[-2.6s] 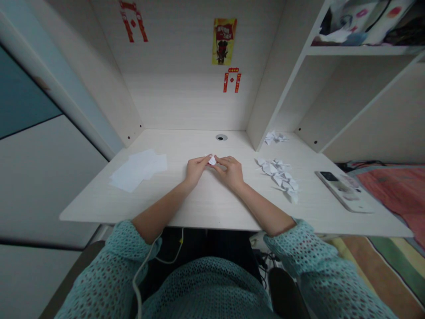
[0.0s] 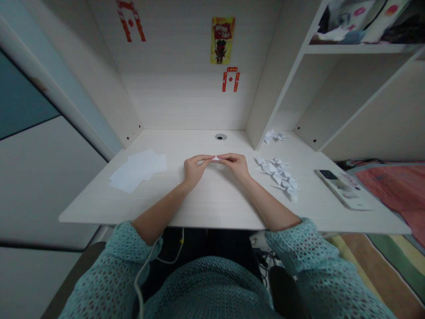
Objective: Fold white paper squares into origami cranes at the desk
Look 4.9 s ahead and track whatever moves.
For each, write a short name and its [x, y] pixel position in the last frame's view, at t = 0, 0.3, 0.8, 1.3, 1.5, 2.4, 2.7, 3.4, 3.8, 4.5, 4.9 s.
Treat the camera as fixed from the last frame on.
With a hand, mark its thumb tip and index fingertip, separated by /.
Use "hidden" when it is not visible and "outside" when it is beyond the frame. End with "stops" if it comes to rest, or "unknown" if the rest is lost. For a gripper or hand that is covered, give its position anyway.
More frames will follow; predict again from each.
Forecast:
left hand: [214, 159]/[215, 158] [214, 159]/[215, 158] [214, 159]/[215, 158] [213, 158]/[214, 157] [213, 158]/[213, 155] [217, 162]/[216, 163] [217, 163]/[215, 163] [216, 161]/[214, 159] [219, 164]/[217, 165] stops
right hand: [218, 160]/[218, 158] [218, 160]/[218, 158] [218, 159]/[220, 159] [217, 161]/[217, 159] [218, 160]/[217, 158] [218, 159]/[220, 147] [218, 159]/[221, 148] [222, 154]/[220, 154] [219, 157]/[217, 157] stops

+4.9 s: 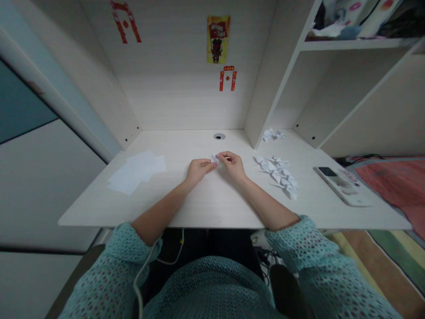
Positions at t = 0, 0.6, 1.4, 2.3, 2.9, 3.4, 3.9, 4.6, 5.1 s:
left hand: [219, 164]/[216, 166] [214, 160]/[214, 162] [213, 159]/[213, 162] [217, 162]/[214, 163] [216, 161]/[214, 164] [213, 158]/[213, 164] stops

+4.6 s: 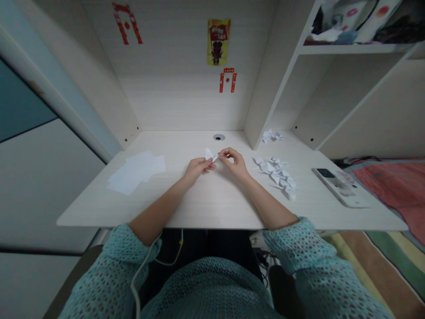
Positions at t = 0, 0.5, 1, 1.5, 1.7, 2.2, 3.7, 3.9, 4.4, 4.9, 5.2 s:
white folded paper crane: [211, 156] [210, 156] [211, 157] [213, 159] [211, 157] [212, 160] [211, 164] [212, 163] stops
left hand: [213, 159]/[214, 165] [212, 159]/[211, 161] [212, 161]/[211, 163] [214, 164]/[212, 166] [213, 162]/[211, 165] [215, 164]/[213, 167] [210, 158]/[211, 159] [209, 158]/[210, 159] [206, 157]/[208, 158] [211, 160]/[212, 160] [210, 160]/[211, 161]
right hand: [220, 156]/[219, 156] [220, 155]/[218, 155] [220, 157]/[219, 157] [220, 160]/[220, 162] [220, 157]/[219, 158] [218, 158]/[219, 161] [210, 170]/[213, 171] [211, 169]/[213, 170] stops

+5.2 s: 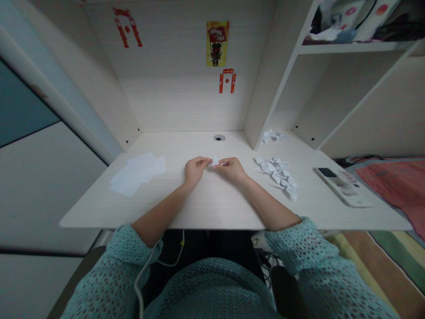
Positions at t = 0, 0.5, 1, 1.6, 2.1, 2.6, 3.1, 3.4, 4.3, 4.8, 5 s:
right hand: [213, 166]/[215, 169] [214, 164]/[217, 169] [215, 163]/[216, 167] [213, 165]/[215, 167] [214, 162]/[213, 163] [219, 157]/[217, 160] [218, 161]/[217, 162] [217, 159]/[217, 161] [215, 160]/[215, 168] [217, 158]/[218, 168] [218, 157]/[220, 166]

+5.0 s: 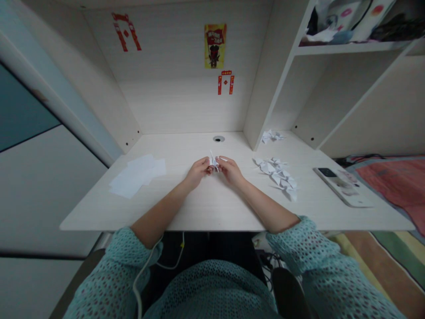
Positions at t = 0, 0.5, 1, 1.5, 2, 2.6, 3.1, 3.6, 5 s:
right hand: [217, 159]/[219, 168] [218, 157]/[219, 165] [218, 160]/[220, 168] [216, 161]/[219, 167] [217, 160]/[220, 167] [218, 158]/[221, 168] [223, 154]/[223, 167] [216, 160]/[214, 158] [214, 164]/[213, 167]

